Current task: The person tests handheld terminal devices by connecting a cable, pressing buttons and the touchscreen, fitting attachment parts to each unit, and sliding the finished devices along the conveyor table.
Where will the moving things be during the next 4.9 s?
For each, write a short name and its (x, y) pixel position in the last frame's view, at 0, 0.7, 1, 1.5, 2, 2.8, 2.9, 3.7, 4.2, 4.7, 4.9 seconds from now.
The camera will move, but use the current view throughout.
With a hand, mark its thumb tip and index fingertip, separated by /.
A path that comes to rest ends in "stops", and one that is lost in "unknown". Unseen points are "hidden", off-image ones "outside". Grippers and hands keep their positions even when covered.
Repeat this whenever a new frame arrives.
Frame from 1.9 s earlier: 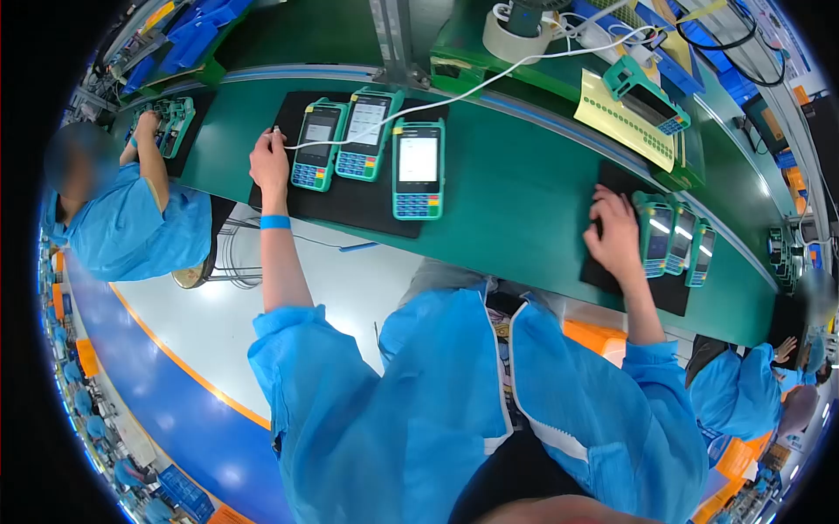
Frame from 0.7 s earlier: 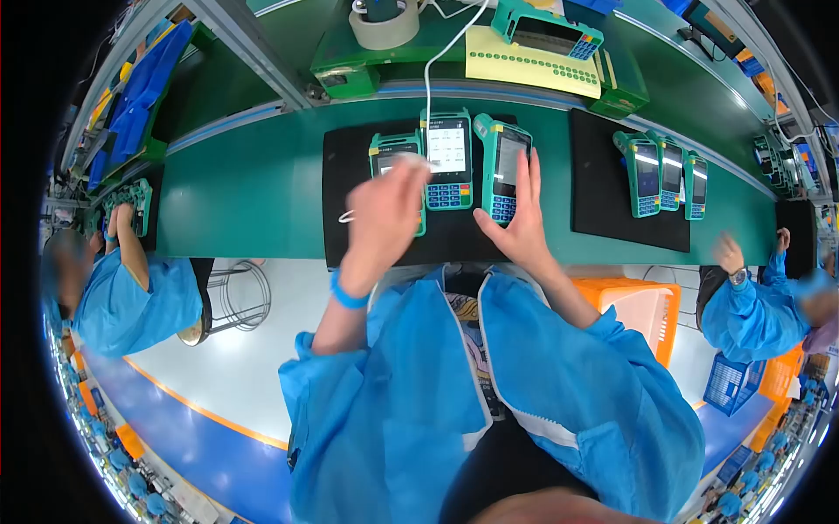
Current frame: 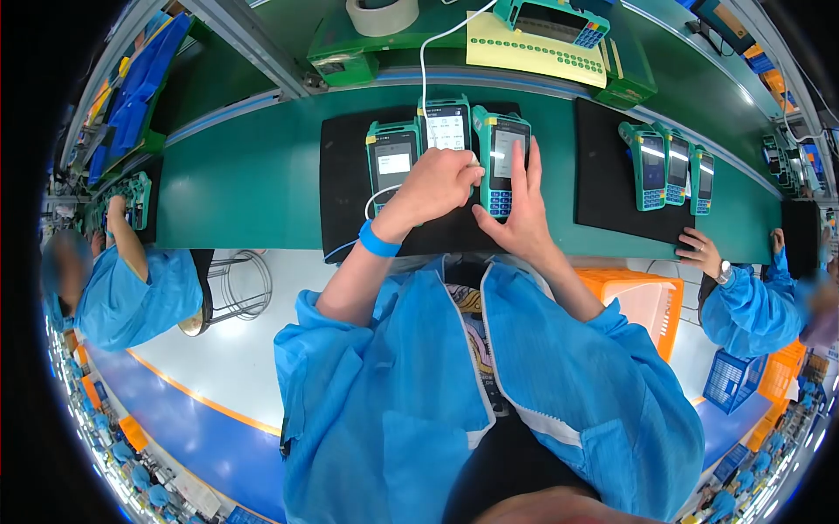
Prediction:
white cable: (423, 111) (423, 117) (420, 95) (419, 96) (419, 85) (420, 75) (417, 75) (407, 72) (422, 68) (302, 60) (374, 81)
green handheld terminal: (503, 162) (515, 163) (508, 175) (507, 174) (510, 167) (515, 166) (518, 165) (526, 163) (516, 152) (521, 160) (521, 160)
left hand: (479, 170)/(471, 181) (489, 178)/(473, 187) (487, 188)/(478, 192) (488, 189)/(477, 194) (490, 185)/(480, 192) (500, 184)/(488, 192) (510, 182)/(494, 189) (527, 177)/(510, 177) (474, 168)/(480, 175) (263, 187)/(266, 179) (389, 184)/(393, 189)

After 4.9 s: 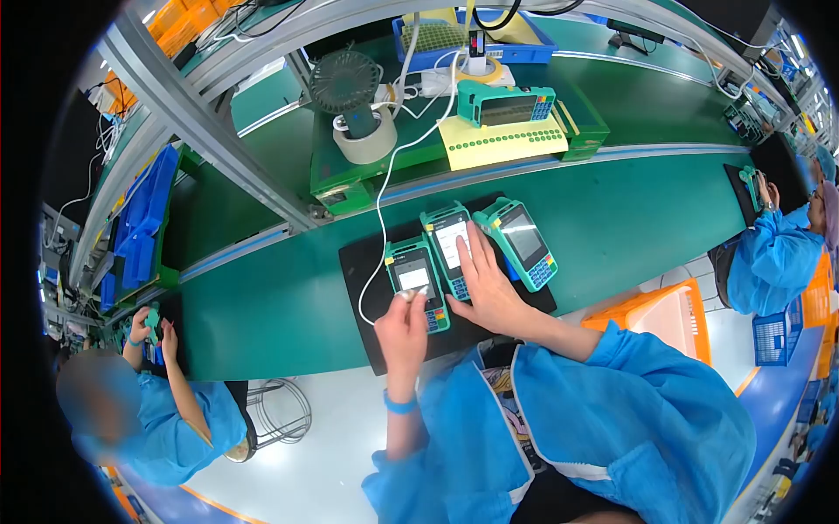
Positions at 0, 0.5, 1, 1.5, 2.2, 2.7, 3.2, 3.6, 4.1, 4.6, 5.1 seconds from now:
white cable: (380, 207) (373, 206) (380, 188) (381, 192) (370, 209) (365, 211) (368, 211) (368, 224) (378, 224) (382, 210) (380, 209)
green handheld terminal: (452, 246) (467, 264) (474, 267) (472, 267) (477, 269) (468, 274) (463, 262) (471, 264) stops
left hand: (419, 295)/(422, 298) (454, 287)/(455, 298) (453, 288)/(453, 297) (451, 288)/(451, 293) (482, 273)/(470, 286) (455, 290)/(450, 301) (403, 293)/(416, 299) (362, 325)/(366, 324) (394, 312)/(403, 316) (404, 313)/(410, 320) (404, 313)/(408, 316)
right hand: (450, 298)/(462, 236) (466, 318)/(482, 253) (518, 238)/(514, 216) (535, 146)/(536, 138) (444, 235)/(442, 228) (452, 255)/(450, 218) (467, 302)/(466, 246) (443, 332)/(424, 291) (423, 341)/(418, 284) (431, 345)/(415, 296) (543, 144)/(543, 132)

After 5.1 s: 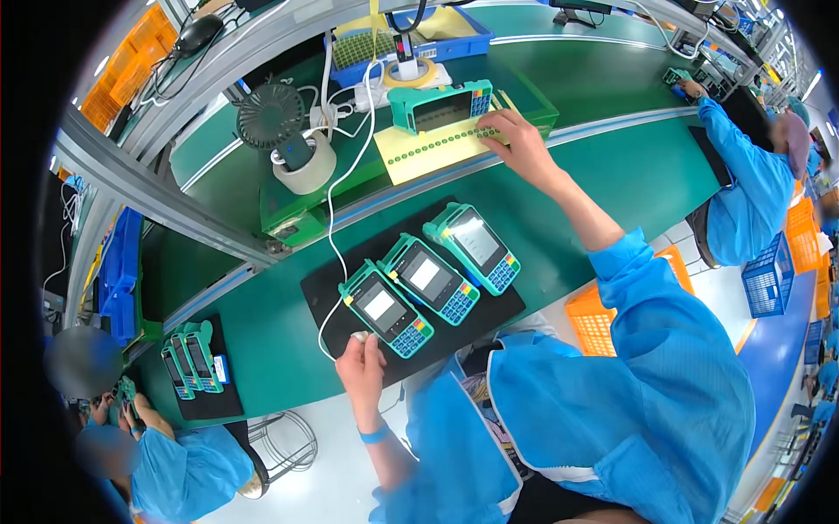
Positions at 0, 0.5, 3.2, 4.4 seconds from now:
white cable: (330, 236) (325, 239) (309, 255) (283, 303)
green handheld terminal: (385, 309) (391, 304) (594, 186) (594, 186)
black mat: (430, 338) (430, 338) (602, 199) (710, 151)
left hand: (371, 336)/(376, 338) (383, 331)/(381, 335) (301, 361)/(300, 356) (215, 406)/(217, 396)
right hand: (486, 140)/(483, 127) (418, 221)/(418, 216) (545, 242)/(546, 225) (287, 335)/(279, 325)

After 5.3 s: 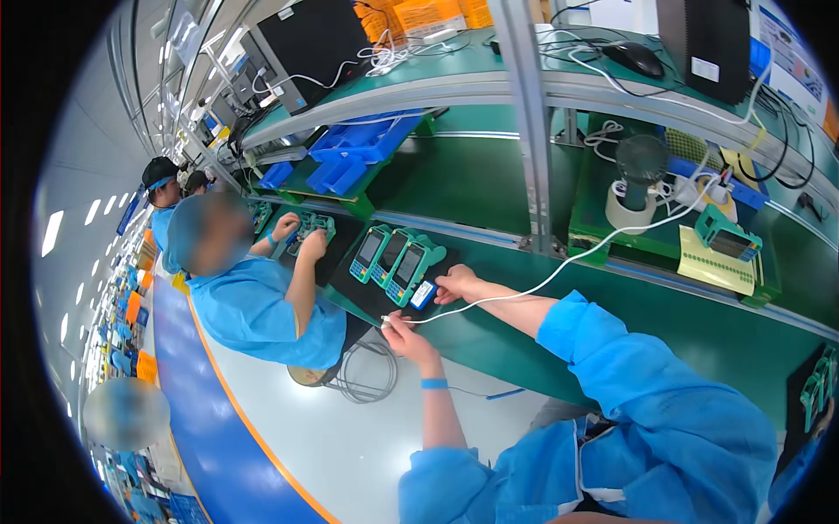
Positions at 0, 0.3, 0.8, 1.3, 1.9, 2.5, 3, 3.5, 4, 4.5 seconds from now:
white cable: (531, 291) (581, 318) (636, 274) (640, 255) (657, 253) (644, 244) (634, 258) (616, 266) (625, 251) (613, 273)
green handheld terminal: (412, 269) (491, 302) (697, 358) (698, 358) (702, 364) (711, 355) (702, 358) (699, 366) stops
green handheld terminal: (391, 258) (463, 285) (668, 348) stops
green handheld terminal: (370, 252) (432, 279) (634, 352) (630, 329) stops
black mat: (380, 291) (452, 333) (643, 399) (642, 386) stops
small blue labelled box: (422, 295) (506, 331) (713, 379) hidden hidden (686, 365) stops
left hand: (392, 318)/(402, 313) (389, 346)/(399, 338) (538, 348)/(541, 348) (623, 382)/(623, 379) (619, 351)/(615, 345) (675, 357)/(669, 364) (688, 368)/(682, 379) (683, 383)/(674, 389) stops
right hand: (435, 279)/(440, 288) (517, 313)/(527, 324) (720, 356)/(716, 360) (688, 345)/(697, 324) (681, 362)/(696, 315) (696, 392)/(719, 350) (680, 400)/(715, 359) (678, 410)/(713, 366) (713, 377)/(729, 350) (709, 376)/(719, 353)

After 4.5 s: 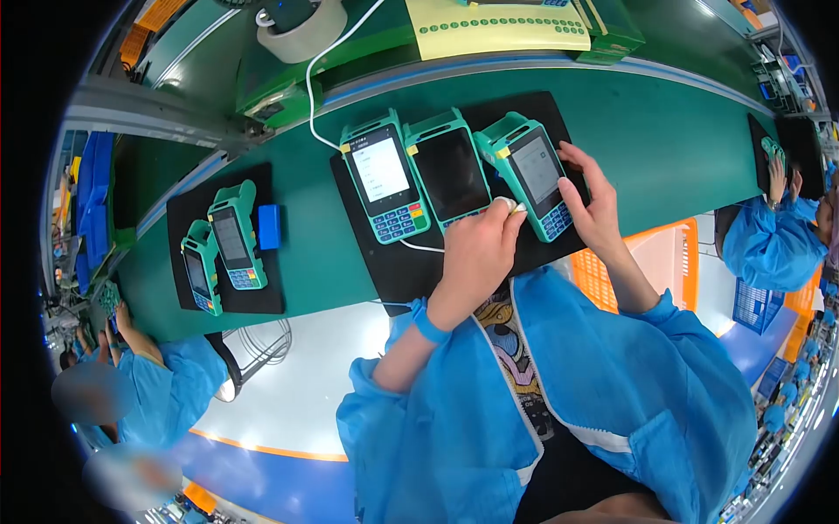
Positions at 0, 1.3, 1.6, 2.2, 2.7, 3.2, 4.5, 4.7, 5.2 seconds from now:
white cable: (312, 124) (310, 109) (311, 111) (319, 118) (322, 130) (323, 123) (328, 106) (325, 92) (326, 89)
green handheld terminal: (532, 176) (545, 170) (555, 174) (541, 170) (531, 170) (557, 145) (564, 152) stops
left hand: (519, 211)/(507, 224) (536, 197)/(524, 206) (555, 190)/(537, 201) (535, 202)/(523, 209) (527, 205)/(516, 214) (484, 260)/(485, 263) (423, 231)/(433, 235) (420, 233)/(429, 234) (416, 224)/(427, 230)
right hand: (561, 181)/(565, 144) (557, 35)/(561, 28) (525, 115)/(525, 108) (545, 145)/(558, 94) (530, 223)/(546, 153) (549, 189)/(570, 136) (452, 251)/(484, 160) stops

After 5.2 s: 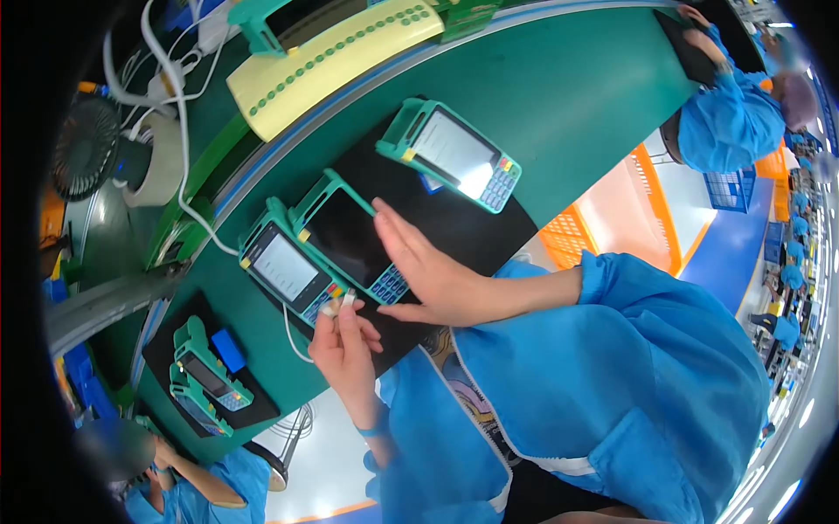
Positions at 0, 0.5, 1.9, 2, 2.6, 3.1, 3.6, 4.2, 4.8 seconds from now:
white cable: (199, 219) (192, 216) (196, 251) (194, 249) (201, 241) (195, 250) (210, 269) (199, 277) (188, 248)
green handheld terminal: (349, 238) (359, 238) (375, 221) (380, 220) (362, 232) (376, 193) (371, 205) stops
green handheld terminal: (288, 269) (288, 269) (288, 269) (288, 269) (288, 269) (288, 269) (292, 268) (332, 293) (337, 286)
left hand: (341, 304)/(355, 301) (352, 286)/(361, 290) (395, 238)/(382, 253) (397, 235)/(383, 248) (360, 277)/(364, 287) (307, 335)/(325, 332) (284, 344)/(293, 334) (330, 326)/(337, 334) (331, 329)/(341, 330)
right hand: (386, 312)/(377, 216) (398, 312)/(391, 211) (335, 175)/(329, 166) (325, 187)/(319, 177) (374, 272)/(354, 172) (389, 253)/(375, 177) (329, 317)/(288, 259) (374, 347)/(338, 290) (426, 27)/(423, 6)

